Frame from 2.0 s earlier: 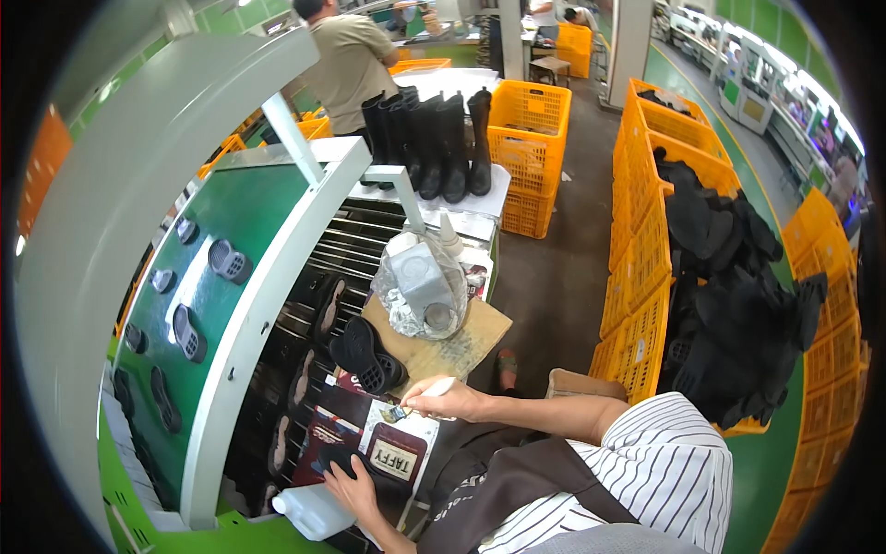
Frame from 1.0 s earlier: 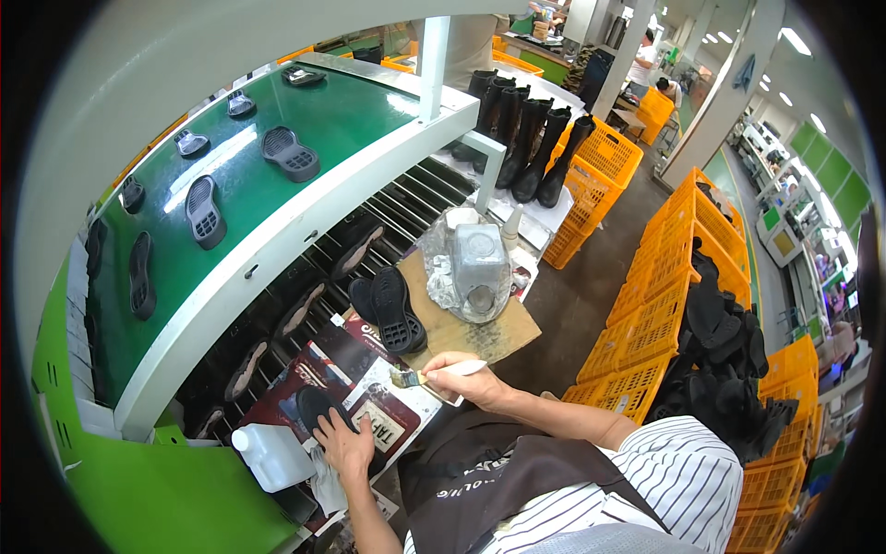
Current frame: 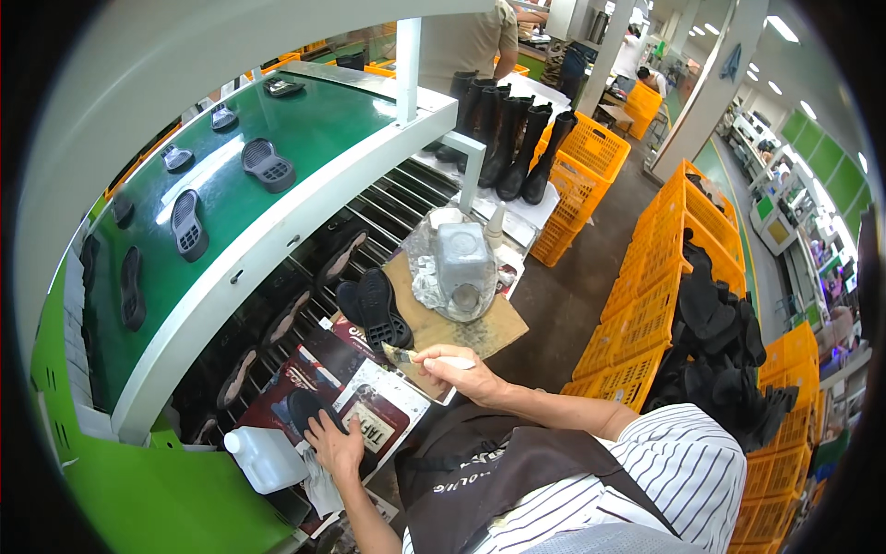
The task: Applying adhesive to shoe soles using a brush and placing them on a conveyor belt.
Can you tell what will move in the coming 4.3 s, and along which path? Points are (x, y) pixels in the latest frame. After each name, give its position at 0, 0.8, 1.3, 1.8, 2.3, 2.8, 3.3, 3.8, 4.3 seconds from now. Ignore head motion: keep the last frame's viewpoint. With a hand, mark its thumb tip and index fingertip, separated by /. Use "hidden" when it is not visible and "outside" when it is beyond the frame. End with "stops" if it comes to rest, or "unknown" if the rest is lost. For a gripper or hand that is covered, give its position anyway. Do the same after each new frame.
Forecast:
right hand: (428, 365)/(416, 363) (438, 367)/(424, 367) (436, 370)/(423, 370) (428, 373)/(415, 372) (421, 376)/(409, 377) stops

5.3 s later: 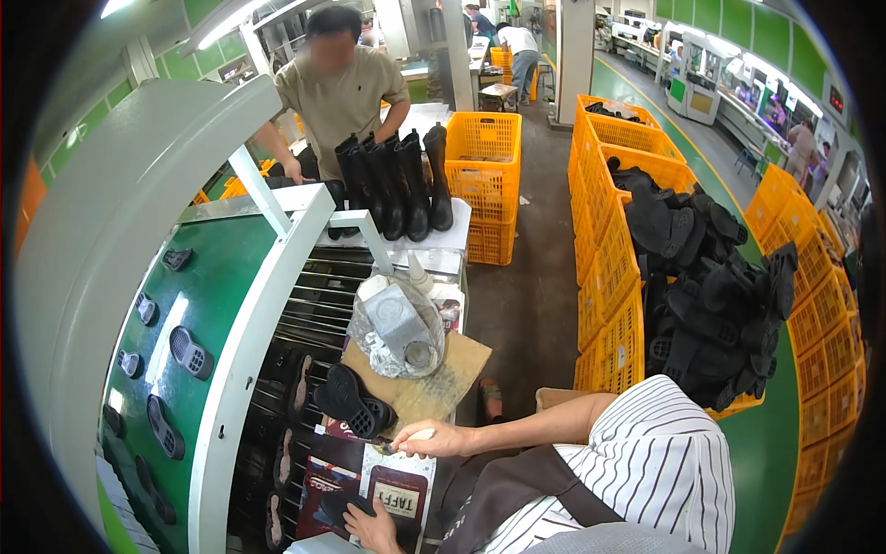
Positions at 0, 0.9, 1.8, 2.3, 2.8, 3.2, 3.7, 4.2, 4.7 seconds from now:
right hand: (402, 448)/(395, 451) (394, 448)/(388, 450) (400, 448)/(393, 450) (400, 449)/(393, 451) (399, 450)/(392, 452) (396, 453)/(388, 454) (397, 434)/(387, 435) (398, 436)/(389, 436) (398, 453)/(390, 453)

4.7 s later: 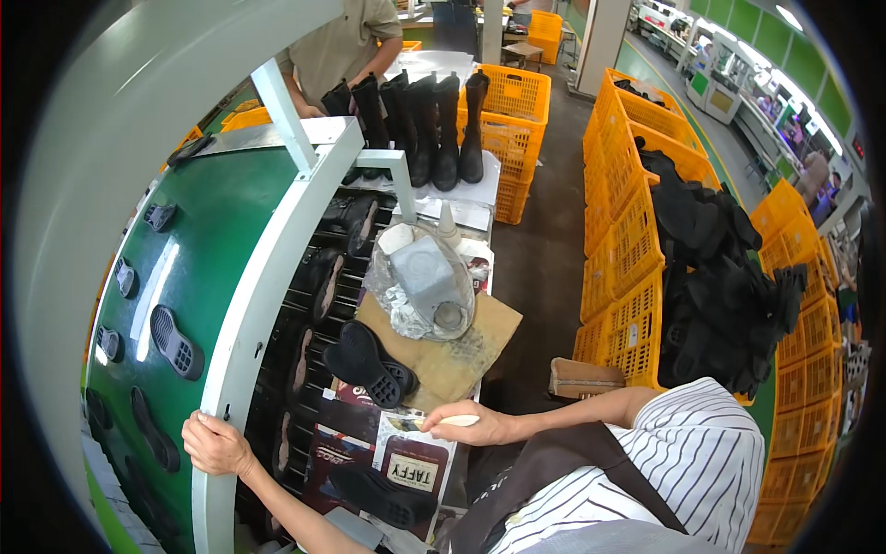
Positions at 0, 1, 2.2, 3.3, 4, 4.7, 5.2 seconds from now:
white-handled glue brush: (440, 421) (444, 382) (448, 393) (441, 402) (477, 292) (610, 85) (521, 101)
left hand: (197, 415)/(194, 414) (194, 425)/(190, 423) (194, 423)/(188, 422) (199, 425)/(192, 422) (198, 428)/(189, 425) (176, 443)/(169, 443) (181, 441)/(173, 439)
right hand: (436, 432)/(424, 431) (444, 394)/(430, 394) (452, 404)/(437, 405) (445, 413)/(431, 414) (470, 304)/(456, 301) (609, 81)/(601, 64) (541, 104)/(523, 96)

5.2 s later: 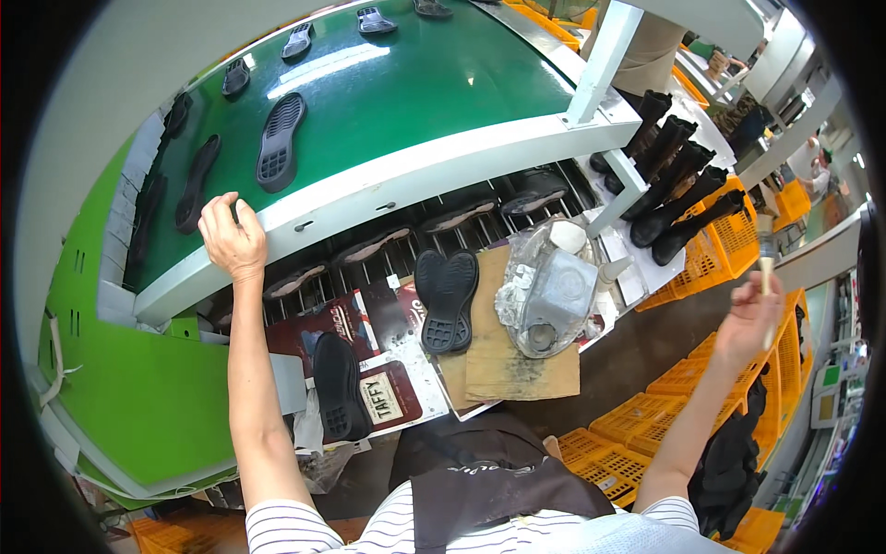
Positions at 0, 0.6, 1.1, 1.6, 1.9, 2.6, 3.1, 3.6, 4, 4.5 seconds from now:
white-handled glue brush: (767, 277) (711, 302) (838, 296) (687, 294) (570, 335) (512, 372) (561, 420) (585, 438) (582, 436) (523, 399)
left hand: (241, 202)/(235, 193) (240, 201)/(235, 194) (242, 200)/(238, 194) (240, 200)/(237, 196) (237, 204)/(235, 199) (232, 198)/(230, 202) (231, 185)/(227, 191) (255, 183)/(237, 177) (234, 189)/(224, 191) (233, 206)/(231, 210)
right hand: (775, 298)/(771, 275) (721, 322)/(713, 305) (839, 298)/(838, 282) (693, 305)/(692, 295) (572, 347)/(569, 345) (505, 381)/(493, 372) (555, 428)/(545, 419) (582, 443)/(573, 433) (575, 440)/(567, 432) (520, 409)/(512, 402)

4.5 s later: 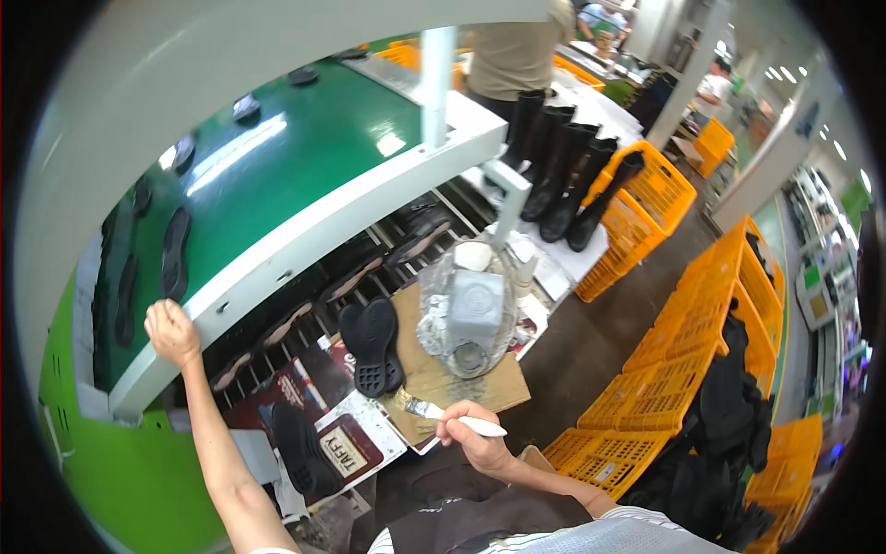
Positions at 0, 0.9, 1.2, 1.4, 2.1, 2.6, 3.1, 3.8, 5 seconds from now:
white-handled glue brush: (450, 417) (479, 423) (495, 423) (483, 426) (471, 420) (438, 420) (435, 430) (465, 424) (497, 397)
black shoe sole: (174, 253) (171, 253) (170, 247) (174, 246) (184, 235) (184, 235) (184, 235) (184, 235) (276, 169)
black shoe sole: (126, 299) (126, 299) (126, 299) (126, 299) (126, 299) (132, 290) (126, 289) (169, 257) (169, 257)
left hand: (168, 301)/(168, 305) (179, 279)/(142, 287) (186, 274)/(138, 278) (191, 273)/(144, 271) (141, 310)/(100, 325) (141, 306)/(101, 312) (142, 285)/(102, 295) (242, 298)/(199, 280) (297, 203)/(239, 191)
right hand: (450, 426)/(441, 422) (483, 427)/(477, 423) (500, 427)/(493, 423) (490, 430)/(483, 425) (472, 422)/(470, 418) (441, 423)/(441, 420) (432, 433)/(431, 430) (461, 427)/(457, 425) (495, 401)/(491, 400)

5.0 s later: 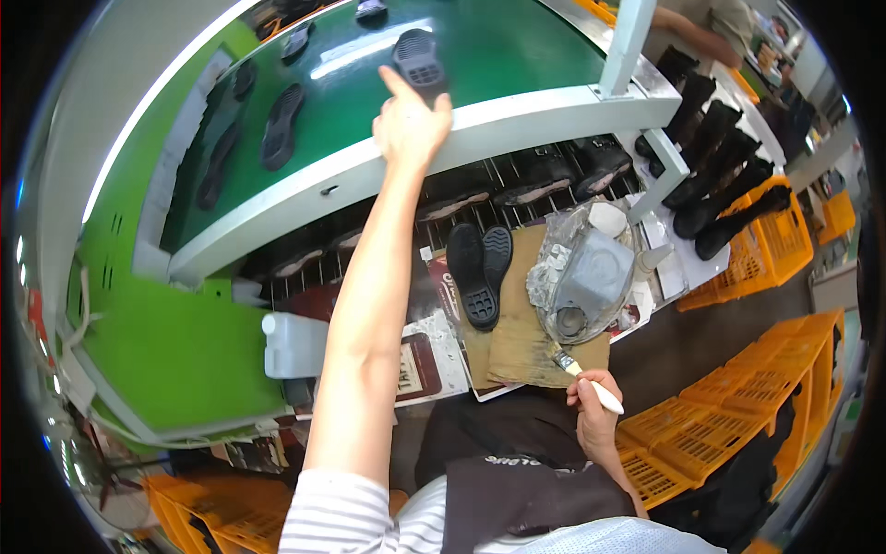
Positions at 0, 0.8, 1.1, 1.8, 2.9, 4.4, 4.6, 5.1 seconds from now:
white-handled glue brush: (586, 378) (526, 363) (551, 362) (566, 366) (591, 371) (604, 397) (606, 396) (595, 393)
black shoe sole: (471, 274) (471, 274) (471, 274) (473, 272) (524, 36) (510, 49) stops
left hand: (445, 101)/(378, 74) (440, 94)/(395, 62) (465, 251)/(437, 212) (498, 317)/(454, 281) (563, 98)/(480, 27) (533, 86)/(491, 41) (511, 142)/(504, 96) (286, 156)/(279, 149)
right hand: (582, 381)/(578, 378) (514, 370)/(512, 365) (540, 368)/(539, 364) (558, 367)/(556, 365) (587, 372)/(584, 369) (596, 396)/(592, 389) (598, 397)/(595, 391) (583, 397)/(580, 391)

